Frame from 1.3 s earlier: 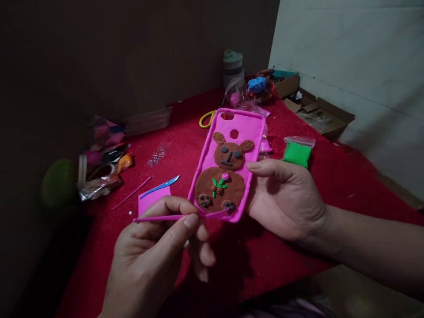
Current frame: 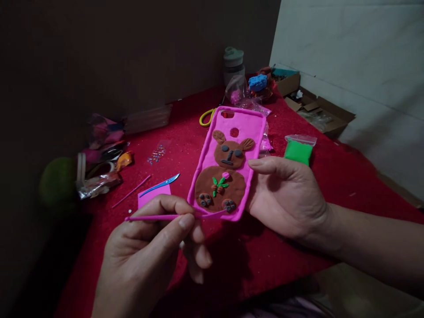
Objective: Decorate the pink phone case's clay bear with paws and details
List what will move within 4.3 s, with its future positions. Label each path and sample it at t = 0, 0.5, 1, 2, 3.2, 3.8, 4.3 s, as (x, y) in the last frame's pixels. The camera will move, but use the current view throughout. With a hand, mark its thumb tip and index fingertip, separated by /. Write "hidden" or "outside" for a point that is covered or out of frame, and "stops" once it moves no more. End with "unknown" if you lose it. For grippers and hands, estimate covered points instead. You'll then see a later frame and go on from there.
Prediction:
pink phone case with clay bear: (227, 164) (221, 171) (213, 181) (209, 191) (207, 204) stops
pink flat-tipped sculpting tool: (177, 217) hidden hidden (164, 218) (178, 227) stops
right hand: (248, 161)/(224, 142) (243, 166)/(218, 144) (232, 172)/(212, 156) (229, 182)/(208, 170) (220, 195)/(219, 192) (219, 197)/(213, 190) (220, 198)/(213, 191)

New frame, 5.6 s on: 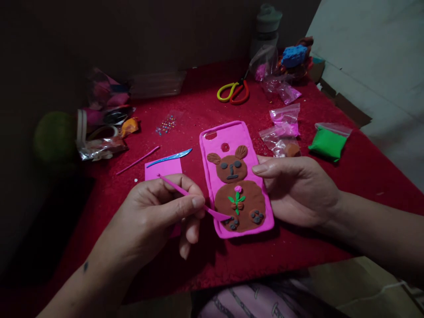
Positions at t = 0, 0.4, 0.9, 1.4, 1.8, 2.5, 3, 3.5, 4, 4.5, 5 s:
pink flat-tipped sculpting tool: (193, 200) (195, 201) (194, 199) (184, 197) (191, 200) (190, 199) (185, 198) (190, 199) (196, 201) stops
left hand: (209, 200)/(202, 210) (209, 199)/(203, 209) (208, 198)/(204, 207) (197, 195)/(191, 207) (204, 196)/(199, 208) (201, 198)/(196, 207) (198, 195)/(193, 204) (202, 198)/(197, 207) (209, 200)/(203, 211) (210, 197)/(205, 207) (207, 199)/(201, 208)
right hand: (250, 171)/(251, 169) (253, 173)/(253, 171) (252, 173)/(252, 170) (256, 171)/(256, 168) (256, 168)/(250, 162) (257, 167)/(241, 158) (257, 169)/(248, 162) (257, 166)/(244, 162) (256, 167)/(248, 161) (257, 167)/(251, 163) (258, 166)/(254, 164)

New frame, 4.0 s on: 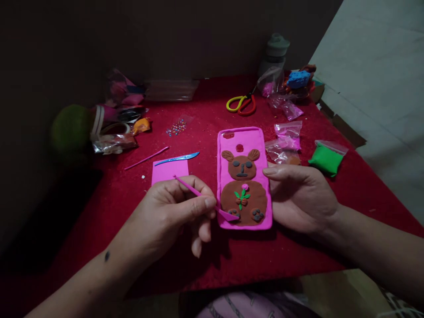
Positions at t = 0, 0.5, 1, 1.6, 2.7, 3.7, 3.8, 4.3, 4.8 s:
pink phone case with clay bear: (244, 178) (244, 177) (245, 176) (245, 177) (263, 138) (224, 162) (223, 163) (204, 151) (204, 151)
pink flat-tipped sculpting tool: (205, 200) (205, 198) (202, 200) (197, 196) (211, 194) (210, 213) stops
left hand: (217, 200)/(211, 209) (218, 197)/(212, 206) (215, 198)/(209, 207) (210, 196)/(205, 205) (223, 183)/(211, 196) (210, 143)/(218, 139) (209, 143)/(217, 142) (189, 133)/(199, 121) (190, 133)/(203, 125)
right hand: (263, 173)/(256, 167) (265, 172)/(259, 168) (265, 172)/(262, 169) (264, 172)/(257, 167) (294, 123)/(263, 102) (249, 141)/(239, 134) (249, 142)/(249, 139) (235, 162)/(220, 157) (229, 188)/(219, 167)

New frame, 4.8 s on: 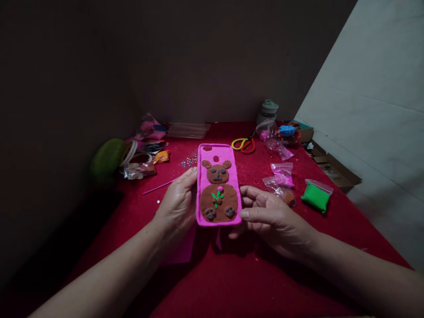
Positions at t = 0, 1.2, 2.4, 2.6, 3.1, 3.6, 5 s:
pink phone case with clay bear: (219, 184) (222, 187) (225, 187) (225, 188) (225, 188) (225, 188) (229, 189)
left hand: (208, 169)/(217, 163) (210, 171)/(220, 166) (211, 172)/(221, 165) (211, 171)/(222, 166) (215, 172)/(222, 168) stops
right hand: (238, 215)/(230, 198) (235, 216)/(232, 197) (234, 212)/(235, 197) (232, 213)/(232, 196) (232, 214)/(231, 194) (234, 211)/(233, 193) (228, 222)/(225, 194)

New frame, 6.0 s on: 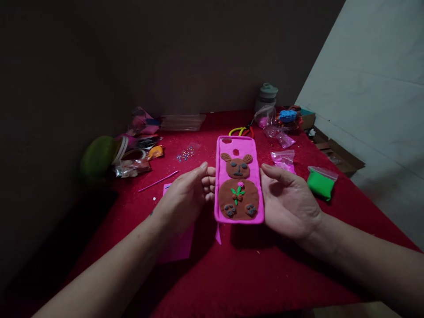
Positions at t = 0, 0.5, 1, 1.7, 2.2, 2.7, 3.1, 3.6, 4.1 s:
left hand: (215, 167)/(222, 176) (238, 202)/(233, 182) (237, 204)/(234, 183) (235, 200)/(232, 181) (238, 202)/(235, 181) (241, 202)/(237, 183) (247, 207)/(240, 183) (238, 213)/(238, 188) (241, 211)/(237, 189)
right hand: (259, 165)/(231, 156) (263, 165)/(240, 155) (261, 166)/(238, 156) (260, 165)/(237, 155) (260, 168)/(238, 152) (259, 169)/(239, 154) (259, 169)/(240, 150) (263, 167)/(241, 152) (263, 168)/(244, 152)

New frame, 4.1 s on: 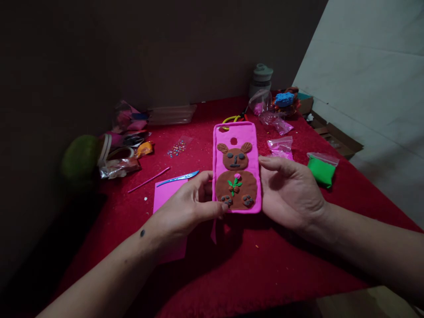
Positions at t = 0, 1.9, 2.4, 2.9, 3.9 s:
pink phone case with clay bear: (237, 168) (229, 178) (227, 171) (219, 166) (217, 164)
left hand: (236, 208)/(230, 183) (211, 171)/(211, 169) (210, 169)/(210, 163) (203, 165)/(203, 157) (194, 165)/(199, 153)
right hand: (257, 158)/(235, 142) (256, 159)/(238, 152) (253, 151)/(247, 144) (249, 157)/(242, 149) (242, 163)/(240, 161)

